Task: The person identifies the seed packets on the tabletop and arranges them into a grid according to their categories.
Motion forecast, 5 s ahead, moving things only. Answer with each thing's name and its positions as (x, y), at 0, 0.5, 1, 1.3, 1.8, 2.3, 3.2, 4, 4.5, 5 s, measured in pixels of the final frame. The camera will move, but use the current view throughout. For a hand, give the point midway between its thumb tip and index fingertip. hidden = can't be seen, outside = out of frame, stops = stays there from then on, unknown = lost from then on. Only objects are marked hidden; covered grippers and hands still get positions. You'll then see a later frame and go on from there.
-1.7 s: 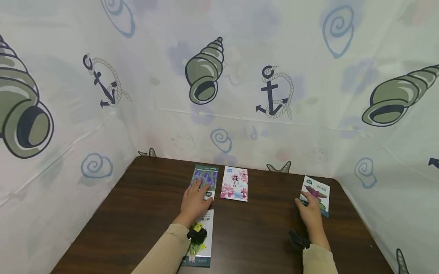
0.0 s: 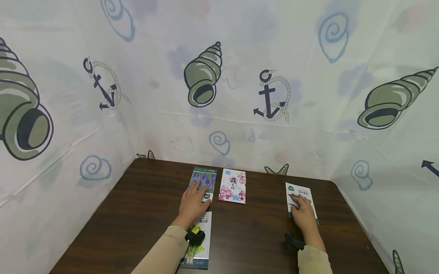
white seed packet with purple vegetable picture: (300, 202) (300, 203) (300, 203) (300, 203) (299, 205) (298, 204) (294, 210) (286, 215) (278, 222) (272, 225)
right hand: (287, 201) (286, 201) (285, 201) (285, 201) (284, 202) (283, 201) (278, 207) (269, 213) (261, 218) (259, 224)

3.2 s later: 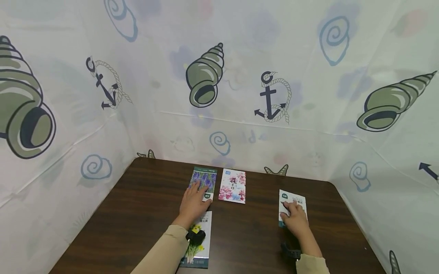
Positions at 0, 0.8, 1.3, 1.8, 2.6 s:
white seed packet with purple vegetable picture: (293, 211) (285, 216) (278, 222) (272, 225) (249, 235)
right hand: (277, 208) (269, 213) (261, 218) (259, 224) (236, 234)

